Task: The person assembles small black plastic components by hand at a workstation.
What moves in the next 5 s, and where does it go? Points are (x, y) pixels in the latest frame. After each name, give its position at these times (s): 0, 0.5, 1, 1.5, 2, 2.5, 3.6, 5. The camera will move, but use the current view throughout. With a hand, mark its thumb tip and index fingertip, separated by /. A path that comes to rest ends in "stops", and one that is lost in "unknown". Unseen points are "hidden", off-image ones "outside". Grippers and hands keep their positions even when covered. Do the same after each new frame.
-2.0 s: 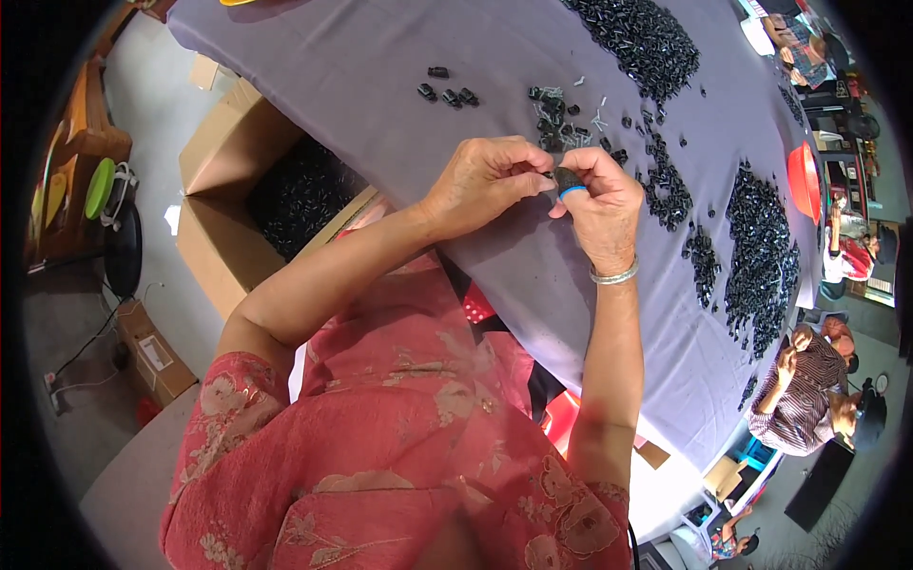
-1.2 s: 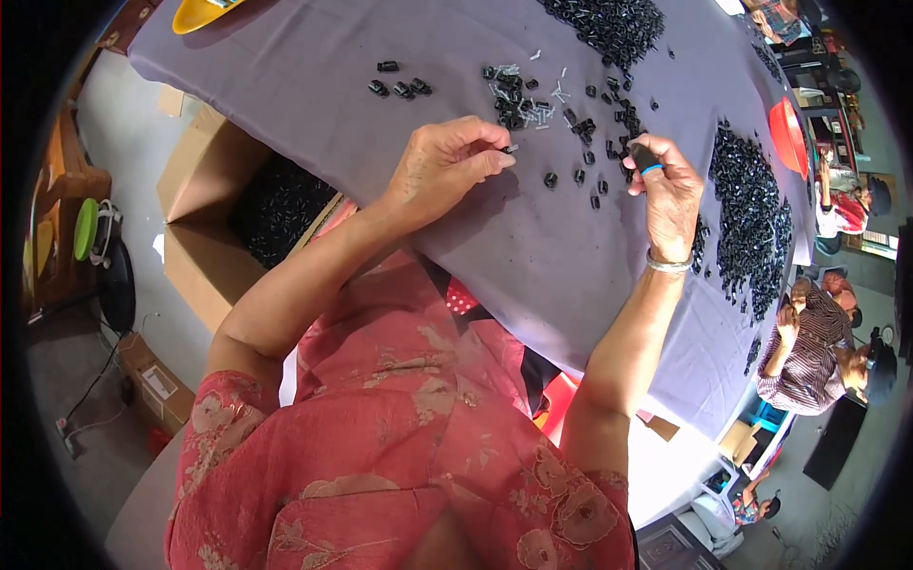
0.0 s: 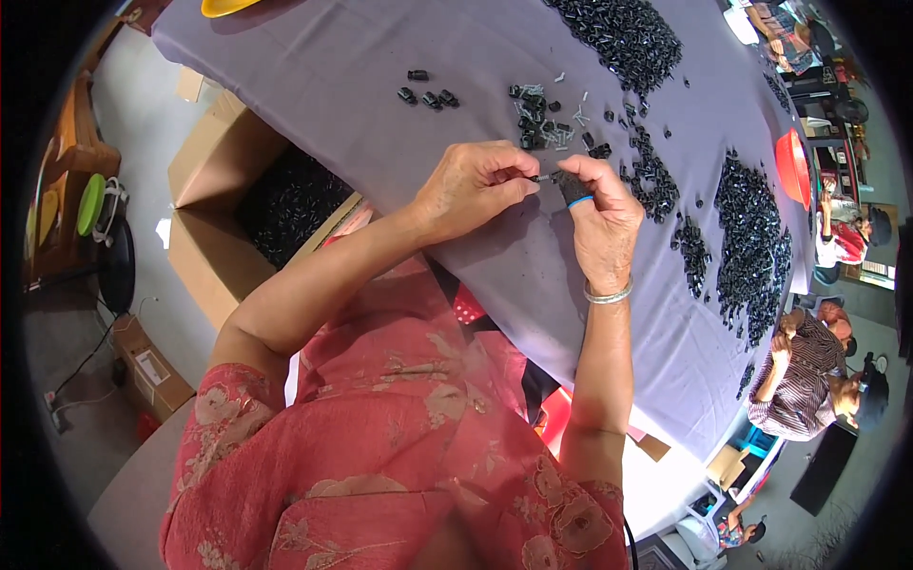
small black plastic piece with grey pin: (536, 178) (534, 179) (530, 185) (517, 199) (525, 193) (532, 188) (429, 102) (429, 102)
small black plastic cap: (556, 177) (543, 179) (539, 185) hidden hidden hidden hidden hidden
left hand: (529, 187)/(532, 177) (530, 188)/(534, 177) (529, 194)/(549, 145) (516, 210)/(554, 174) (504, 213)/(549, 186) (507, 194)/(527, 178) (499, 170)/(509, 155) (505, 176)/(515, 165)
right hand: (566, 180)/(563, 162) (557, 188)/(556, 170) (551, 187)/(550, 171) (539, 208)/(536, 199) (544, 222)/(531, 202) (551, 216)/(537, 191) (654, 201)/(655, 195) (615, 233)/(614, 222)

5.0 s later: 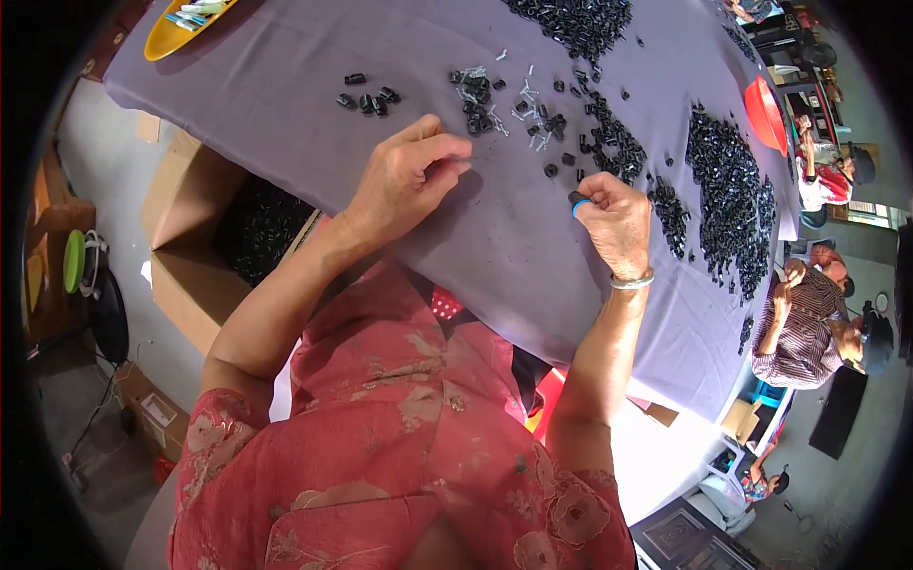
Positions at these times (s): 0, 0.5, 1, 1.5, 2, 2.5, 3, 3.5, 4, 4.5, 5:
small black plastic piece: hidden hidden hidden hidden hidden (499, 183) (489, 180) (485, 168) (480, 161) (479, 157) (486, 159)
left hand: (457, 164)/(466, 151) (454, 158)/(458, 144) (452, 149)/(459, 136) (455, 159)/(461, 146) (495, 178)/(497, 162) (488, 181)/(496, 174) (479, 178)/(496, 174) (481, 172)/(492, 167) (476, 170)/(487, 156) stops
right hand: (585, 204)/(582, 193) (622, 186)/(618, 170) (614, 156)/(608, 142) (599, 157)/(590, 139) (544, 183)/(548, 144) (511, 205)/(510, 173) (503, 182)/(501, 179) (546, 168)/(536, 152) (576, 179)/(552, 147) (589, 158)/(588, 147) (571, 168)/(572, 157)

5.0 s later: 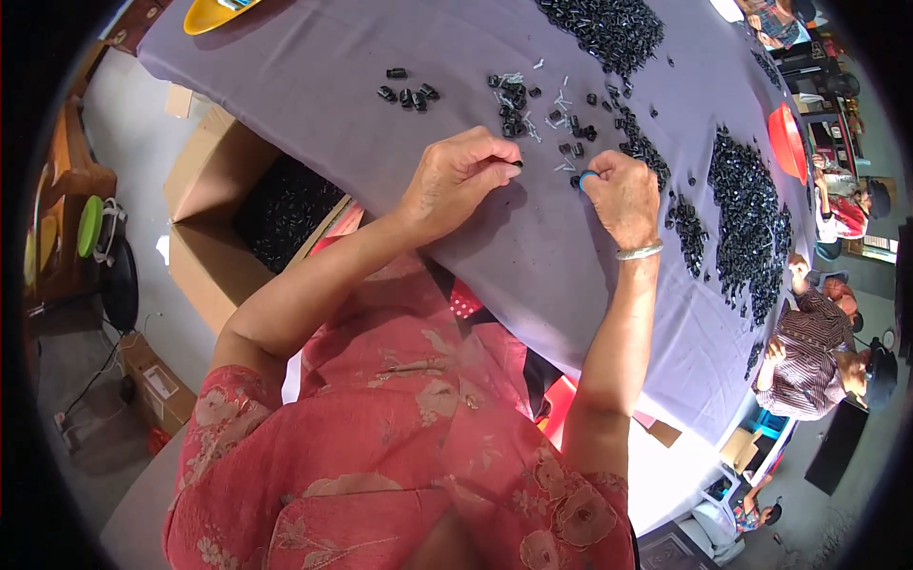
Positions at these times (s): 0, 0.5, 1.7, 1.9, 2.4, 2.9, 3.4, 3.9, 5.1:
thin grey pin: (565, 167) (558, 157) (522, 161) (526, 162) (522, 161) (519, 161) (525, 164) stops
small black plastic cap: hidden hidden hidden hidden hidden hidden hidden (591, 163) (535, 163)
right hand: (596, 180)/(597, 170) (566, 169)/(560, 153) (540, 170)/(531, 154) (539, 169)/(538, 148) (528, 162)/(529, 159) (628, 186)/(623, 177) (611, 194)/(612, 186) (605, 181)/(598, 162) (545, 165)/(542, 153)

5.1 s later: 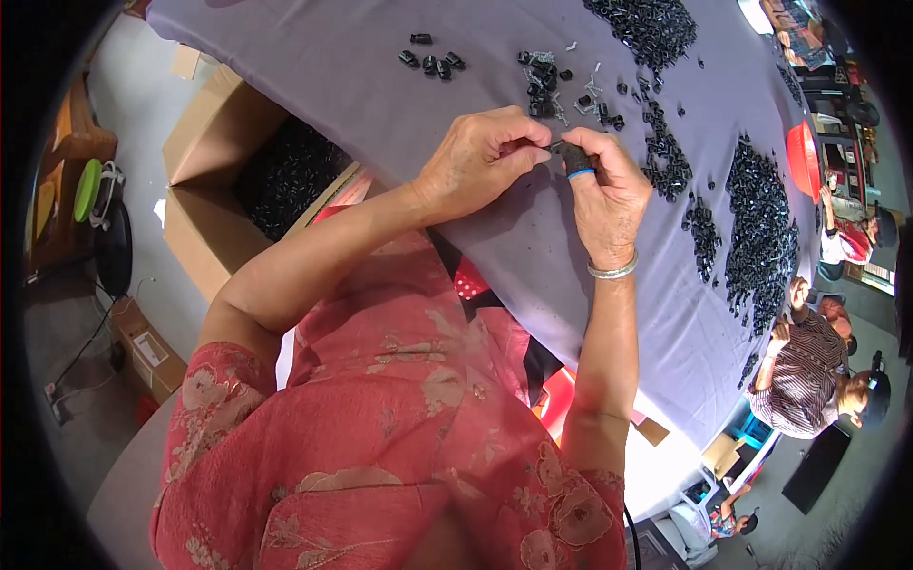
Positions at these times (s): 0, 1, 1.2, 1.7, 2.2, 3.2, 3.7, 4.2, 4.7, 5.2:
left hand: (537, 156)/(543, 144) (537, 161)/(566, 114) (539, 167)/(570, 117) (521, 183)/(559, 144) (517, 185)/(560, 139) (454, 73)/(468, 63) (442, 66)/(453, 46) (437, 69)/(449, 47) (455, 83)/(467, 62) (461, 80)/(474, 64)
right hand: (571, 149)/(569, 137) (566, 157)/(565, 141) (566, 156)/(562, 141) (544, 184)/(538, 172) (549, 190)/(548, 181) (578, 136)/(568, 110) (549, 141)/(546, 123) (538, 174)/(541, 148) (619, 175)/(622, 146) (644, 169)/(643, 159)

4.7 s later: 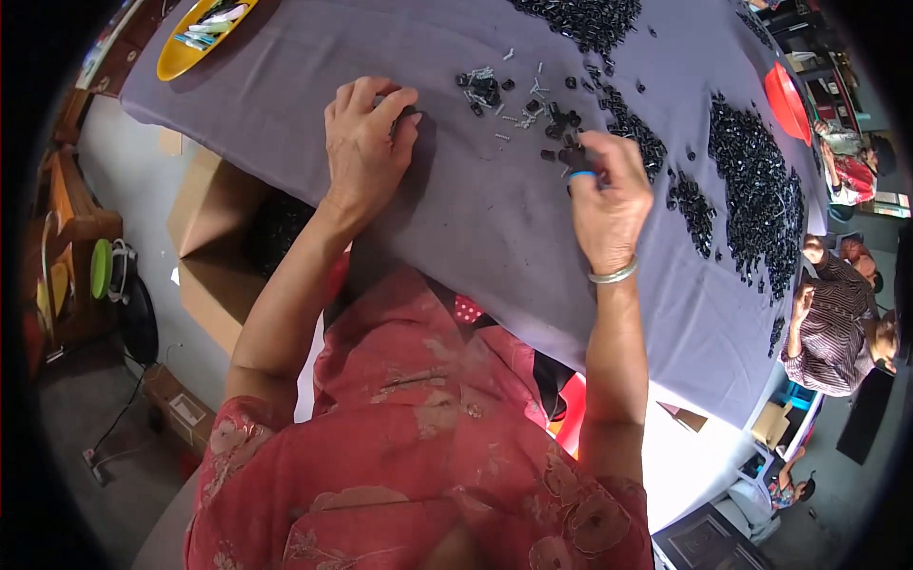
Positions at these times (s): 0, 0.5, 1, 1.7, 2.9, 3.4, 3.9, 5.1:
small black plastic piece: hidden hidden hidden hidden (496, 152) (472, 141) (483, 142) (489, 150)
left hand: (409, 119)/(414, 97) (413, 115)/(420, 97) (415, 115)/(421, 101) (416, 104)/(420, 94) (492, 165)/(494, 145) (473, 151)/(474, 137) (483, 151)/(479, 139) (482, 159)/(486, 141)
right hand: (589, 169)/(584, 139) (617, 157)/(613, 147) (619, 193)/(603, 173) (580, 160)/(567, 138) (518, 159)/(507, 143) (553, 143)/(537, 126) (527, 143)/(523, 132) (522, 154)/(504, 139)

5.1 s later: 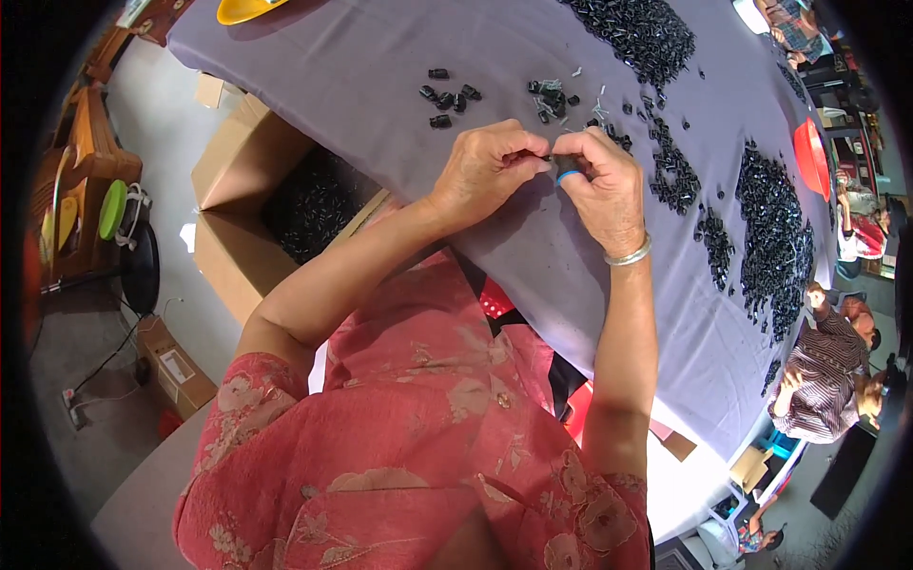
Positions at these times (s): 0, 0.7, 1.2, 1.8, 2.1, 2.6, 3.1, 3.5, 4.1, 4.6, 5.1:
small black plastic cap: hidden hidden hidden hidden hidden (600, 164) (566, 156) (573, 155) (560, 157) (557, 163) hidden
left hand: (537, 165)/(543, 148) (541, 174)/(543, 161) (540, 168)/(543, 155) (536, 161)/(538, 149) (537, 163)/(539, 151) (539, 163)/(545, 151) (540, 164)/(545, 151) (543, 165)/(548, 151) (544, 167)/(549, 152) (544, 173)/(555, 140) (537, 194)/(566, 152)
right hand: (574, 167)/(562, 150) (562, 161)/(563, 151) (572, 161)/(570, 140) (632, 155)/(629, 141) (619, 160)/(611, 141) (612, 172)/(611, 156) (578, 157)/(571, 143) (592, 170)/(581, 144) (584, 174)/(568, 149) (575, 167)/(563, 154) (565, 193)/(550, 175)

